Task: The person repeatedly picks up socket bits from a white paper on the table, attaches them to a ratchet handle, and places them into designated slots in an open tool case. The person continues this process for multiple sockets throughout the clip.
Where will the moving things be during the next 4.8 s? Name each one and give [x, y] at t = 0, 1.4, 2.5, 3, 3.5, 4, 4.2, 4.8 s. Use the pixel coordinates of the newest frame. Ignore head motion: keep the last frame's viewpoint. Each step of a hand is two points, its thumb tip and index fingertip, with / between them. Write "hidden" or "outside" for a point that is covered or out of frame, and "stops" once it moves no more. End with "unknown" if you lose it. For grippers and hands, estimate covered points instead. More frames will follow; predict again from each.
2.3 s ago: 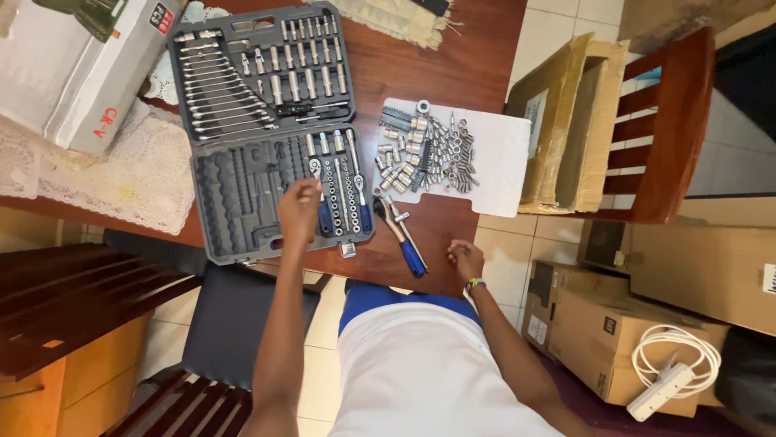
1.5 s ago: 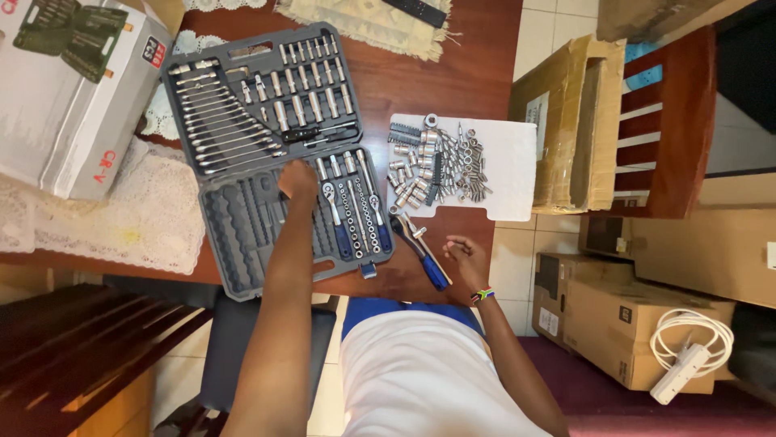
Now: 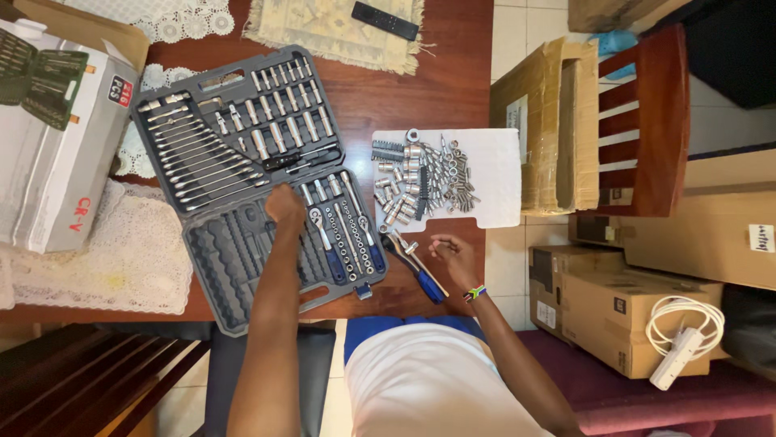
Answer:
small chrome socket bit: hidden hidden hidden [394, 249] [446, 314] [467, 329] [477, 333] [469, 297]
left hand: [289, 192]/[288, 191] [315, 180]/[312, 186] [329, 203]/[327, 204] [388, 247]/[395, 264] [437, 306]/[434, 323] [464, 319]/[457, 335] [473, 329]/[465, 341] [481, 333]/[470, 319]
right hand: [438, 245]/[434, 239] [440, 242]/[436, 236] [447, 250]/[444, 243] [429, 268]/[423, 251] [450, 324]/[449, 307] [466, 339]/[471, 319] [474, 342]/[481, 324] [477, 309]/[469, 293]

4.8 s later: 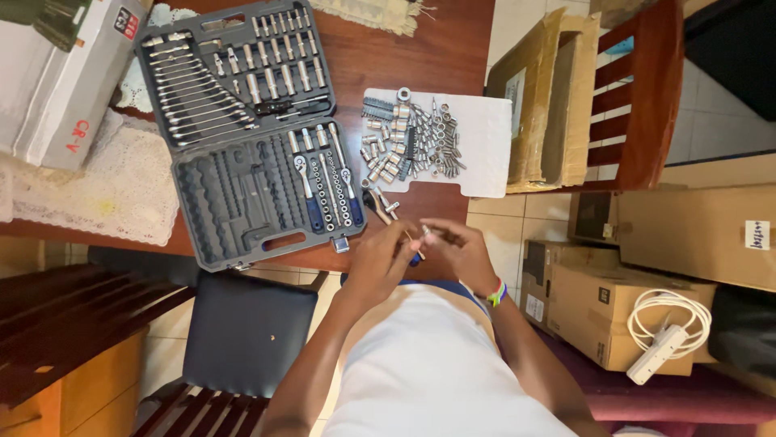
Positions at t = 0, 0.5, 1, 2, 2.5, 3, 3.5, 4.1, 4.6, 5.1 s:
small chrome socket bit: [426, 229] [491, 168] [514, 134] [511, 125] [506, 119] [496, 99] [486, 79] [470, 79] [456, 75] [447, 79]
white sheet holding loose sockets: [436, 141] [434, 145] [441, 138] [439, 138] [434, 137] [428, 130] [421, 119] stops
left hand: [418, 242]/[412, 233] [415, 210]/[412, 205] [357, 132]/[350, 129] [361, 122]/[356, 120] [360, 115]/[355, 114] [350, 115]/[345, 114] [348, 111]/[343, 110] [375, 133]/[376, 128] [405, 181]/[407, 175] [360, 200]/[359, 195]
right hand: [431, 240]/[426, 227] [476, 168]/[479, 167] [497, 138]/[495, 139] [491, 141]/[493, 142] [489, 138]/[491, 140] [477, 122]/[479, 122] [470, 105]/[472, 103] [458, 106]/[461, 104] [447, 100]/[453, 94] [442, 99]/[448, 94]

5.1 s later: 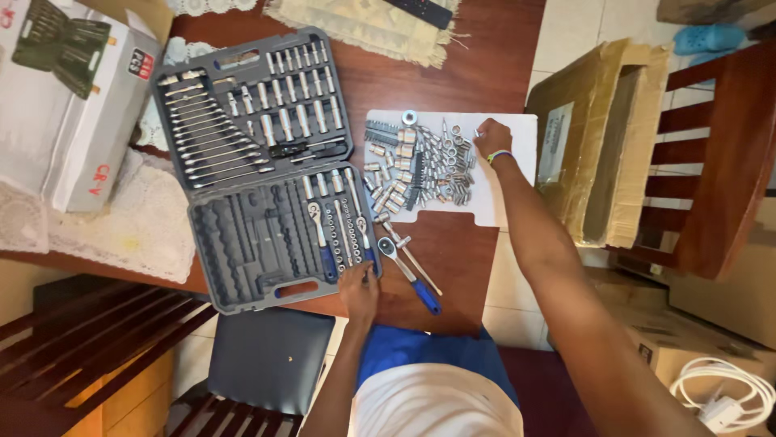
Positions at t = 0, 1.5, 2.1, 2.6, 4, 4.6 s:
medium ratchet with blue handle: [323, 240] [323, 240] [327, 239] [322, 236] [370, 363] [383, 382]
left hand: [370, 268]/[370, 261] [313, 216]/[299, 208] [313, 201]/[304, 193] [321, 210]/[302, 200] [320, 371]/[312, 371] [331, 393]/[342, 334]
right hand: [473, 135]/[480, 129] [443, 293]/[445, 285] [440, 289]/[440, 279] [435, 287]/[436, 278] [363, 392]/[347, 374] [376, 423]/[350, 407]

